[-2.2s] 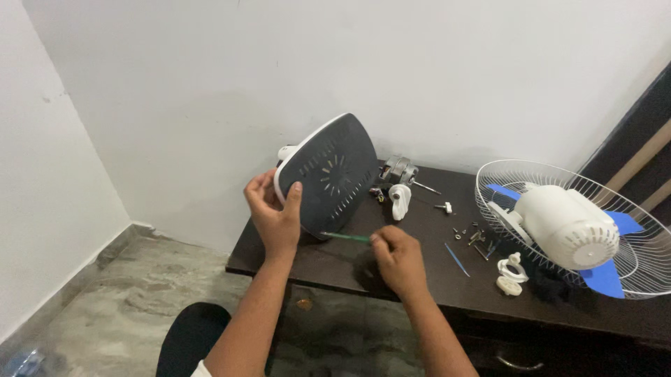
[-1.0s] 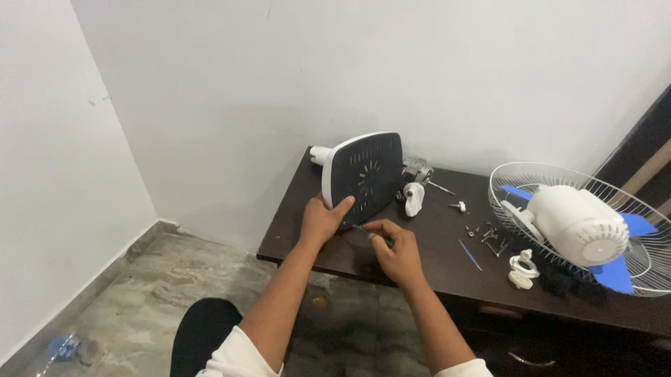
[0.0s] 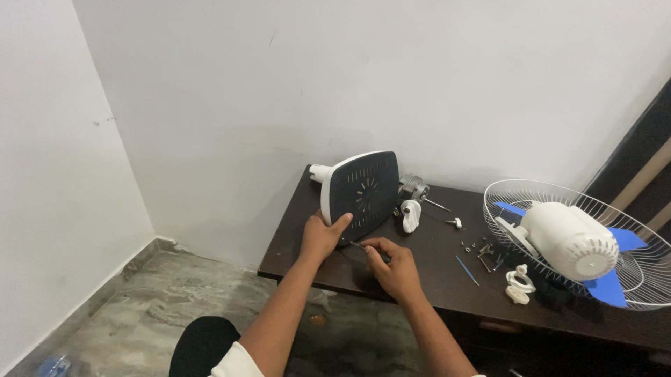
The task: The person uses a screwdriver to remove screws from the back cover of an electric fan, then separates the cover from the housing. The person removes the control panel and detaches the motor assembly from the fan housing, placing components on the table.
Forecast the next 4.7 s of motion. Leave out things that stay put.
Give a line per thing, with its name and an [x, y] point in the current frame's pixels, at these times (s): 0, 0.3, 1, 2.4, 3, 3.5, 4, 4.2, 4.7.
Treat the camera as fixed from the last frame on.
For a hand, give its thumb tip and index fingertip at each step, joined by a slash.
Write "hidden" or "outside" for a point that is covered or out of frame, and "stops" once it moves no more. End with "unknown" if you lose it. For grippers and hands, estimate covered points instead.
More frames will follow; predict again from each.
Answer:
right hand: [368, 249]/[364, 246] [367, 249]/[363, 245] [361, 247]/[357, 242] [363, 252]/[364, 247] [359, 253]/[363, 248] [356, 253]/[355, 247] [372, 236]/[365, 248] [371, 236]/[365, 250] [361, 249]/[363, 246]

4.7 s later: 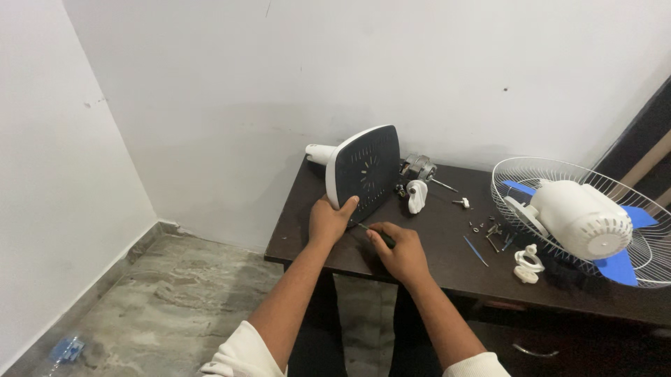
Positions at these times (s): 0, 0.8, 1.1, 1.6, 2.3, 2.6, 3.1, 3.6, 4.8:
right hand: [369, 234]/[371, 230] [366, 239]/[366, 230] [383, 231]/[376, 231] [382, 230]/[374, 233] [378, 231]/[373, 235] stops

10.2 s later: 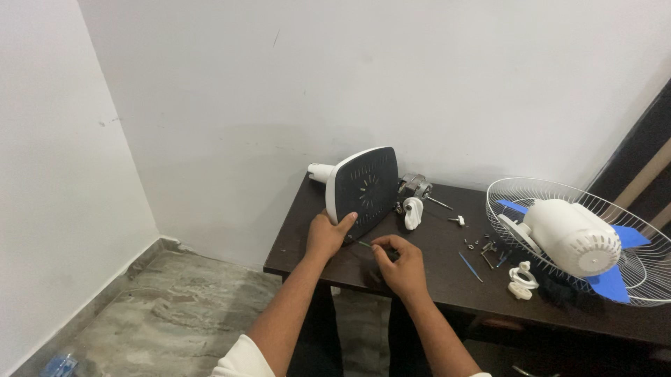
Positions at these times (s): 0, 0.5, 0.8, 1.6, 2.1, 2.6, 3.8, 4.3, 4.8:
green-handled screwdriver: [380, 249] [360, 253] stops
small metal screw: [352, 239] hidden hidden hidden hidden hidden [358, 234] [374, 218] [382, 221]
right hand: [376, 247]/[374, 244] [357, 257]/[363, 247] [349, 238]/[360, 238] [352, 238]/[358, 236] [355, 242]/[357, 234] [353, 238]/[358, 238] [357, 243]/[362, 237] [376, 224]/[376, 217] [382, 220]/[388, 224]

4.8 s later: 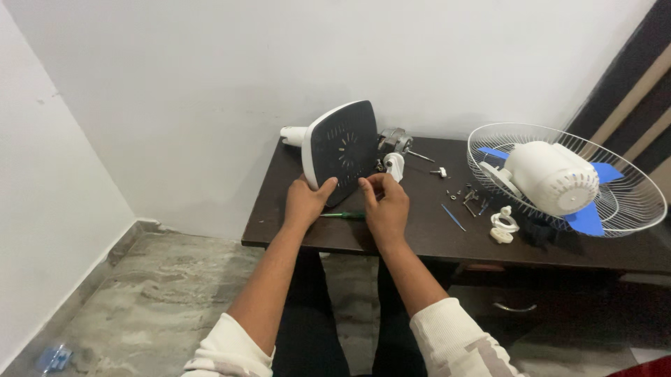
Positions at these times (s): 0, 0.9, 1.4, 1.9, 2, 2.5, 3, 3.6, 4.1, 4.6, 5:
white fan base housing: [310, 145] [307, 143] [306, 142] [304, 144] [300, 141] [286, 140] [323, 157] [333, 159] [335, 160] [339, 156] [341, 154]
black vented cover plate: [345, 150] [342, 151] [341, 151] [341, 153] [338, 149] [327, 152] [336, 170] [338, 170] [339, 170] [343, 168] [345, 166]
green-handled screwdriver: [344, 215] [344, 215] [344, 215] [344, 215] [336, 214] [376, 199] [385, 201] [385, 208] stops
small metal screw: [361, 180] [472, 195] [465, 201] hidden hidden hidden hidden hidden hidden hidden hidden
left hand: [334, 181]/[319, 177] [333, 179]/[319, 175] [331, 179]/[318, 176] [331, 179]/[317, 176] [328, 178]/[315, 175] [307, 174]/[283, 159] [292, 185]/[293, 172] [271, 166]/[277, 159] [279, 171]/[281, 166] [287, 169]/[284, 164] [284, 179]/[286, 173]
right hand: [360, 180]/[367, 183] [473, 197]/[475, 194] [475, 203]/[474, 200] [371, 212]/[374, 205] [347, 220]/[351, 207] [371, 202]/[384, 203] [391, 180]/[392, 181] [397, 180]/[394, 178] [392, 182]/[396, 179] [382, 187]/[397, 172] [379, 192]/[400, 171]

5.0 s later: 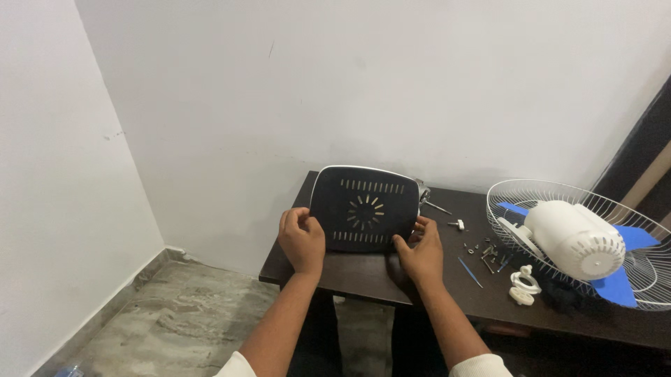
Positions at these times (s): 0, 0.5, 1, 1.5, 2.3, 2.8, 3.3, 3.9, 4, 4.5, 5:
white fan base housing: [362, 199] [361, 194] [360, 196] [360, 196] [370, 172] [370, 172] [373, 163] [364, 196] [361, 196] [369, 198] [368, 195]
black vented cover plate: [365, 210] [365, 206] [360, 207] [358, 208] [360, 220] [364, 213] [365, 219] outside outside outside [668, 270]
left hand: [306, 218]/[308, 213] [312, 216]/[311, 205] [316, 221]/[304, 201] [312, 223]/[302, 199] [309, 204]/[306, 197] [272, 203]/[296, 202] [292, 194]/[318, 207] [324, 202]/[309, 201] [322, 202]/[308, 201] stops
right hand: [396, 238]/[418, 220] [395, 238]/[416, 218] [397, 241]/[416, 212] [404, 241]/[413, 219] [402, 235]/[416, 232] [412, 231]/[412, 223] [424, 230]/[418, 221] outside outside outside outside

